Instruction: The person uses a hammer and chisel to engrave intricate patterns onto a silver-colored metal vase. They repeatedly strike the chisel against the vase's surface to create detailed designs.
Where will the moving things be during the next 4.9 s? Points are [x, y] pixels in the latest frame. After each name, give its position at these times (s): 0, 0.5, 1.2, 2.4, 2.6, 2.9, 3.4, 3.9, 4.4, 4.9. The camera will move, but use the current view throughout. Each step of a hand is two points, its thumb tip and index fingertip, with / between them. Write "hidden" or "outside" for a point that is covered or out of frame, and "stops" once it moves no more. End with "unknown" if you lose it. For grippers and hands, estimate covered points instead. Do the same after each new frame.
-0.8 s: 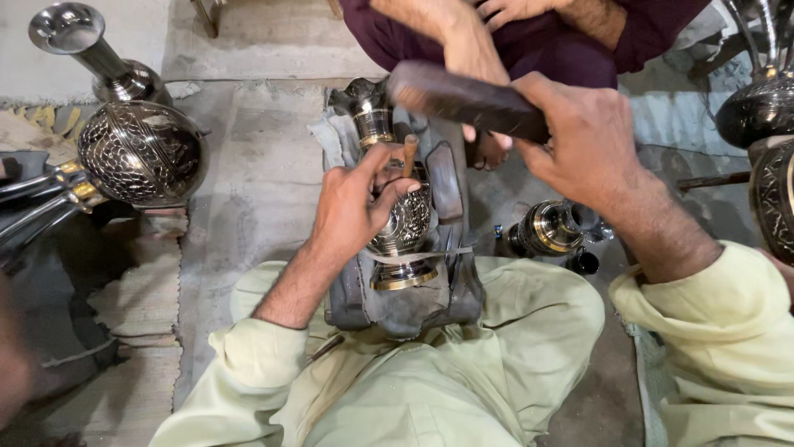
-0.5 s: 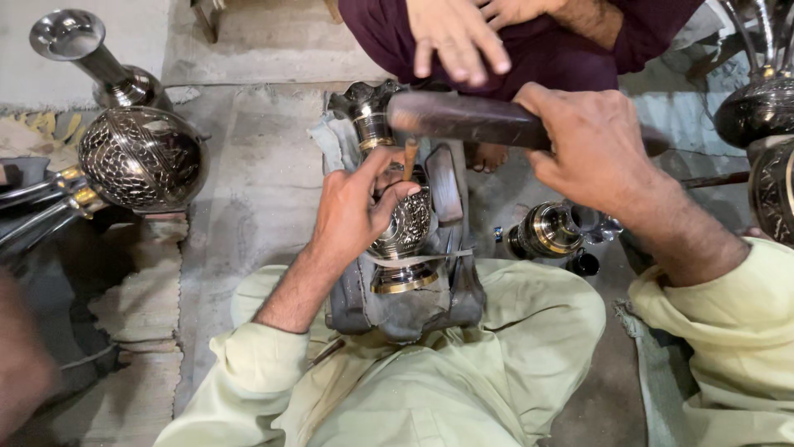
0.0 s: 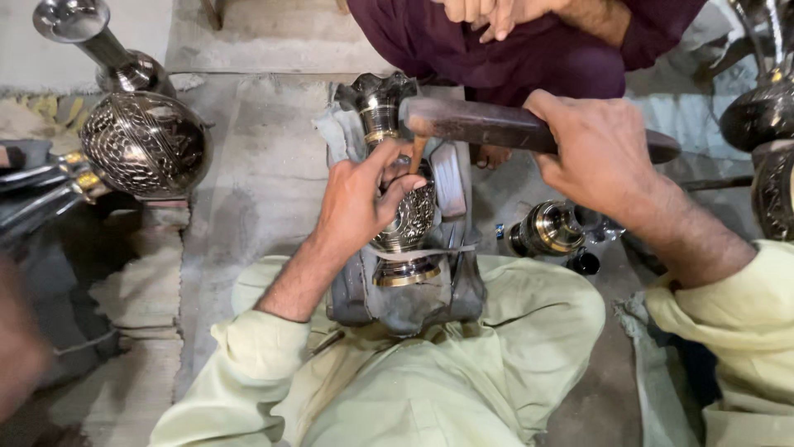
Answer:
dark wooden mallet stick: [537, 130] [530, 126] [551, 102] [521, 105] [510, 104] [493, 80] [516, 101] [499, 96] [492, 81] [522, 143]
small orange-brown chisel: [416, 159] [416, 165] [409, 167] [388, 173] [387, 172] [388, 172] [393, 169] [390, 170] [390, 179] [420, 171]
left hand: [422, 184]/[405, 151] [420, 188]/[406, 149] [413, 187]/[405, 147] [405, 189]/[384, 161] [402, 189]/[382, 160] [403, 187]/[382, 157] [406, 187]/[385, 160] [401, 188]/[385, 153] [405, 195]/[386, 160] [421, 197]/[414, 163]
right hand: [531, 148]/[538, 122] [530, 146]/[544, 121] [538, 130]/[556, 104] [504, 120]/[498, 93] [504, 127]/[497, 95] [497, 118]/[493, 78] [491, 116]/[493, 87] [496, 117]/[504, 84] [503, 114]/[502, 79] [515, 161]/[518, 136]

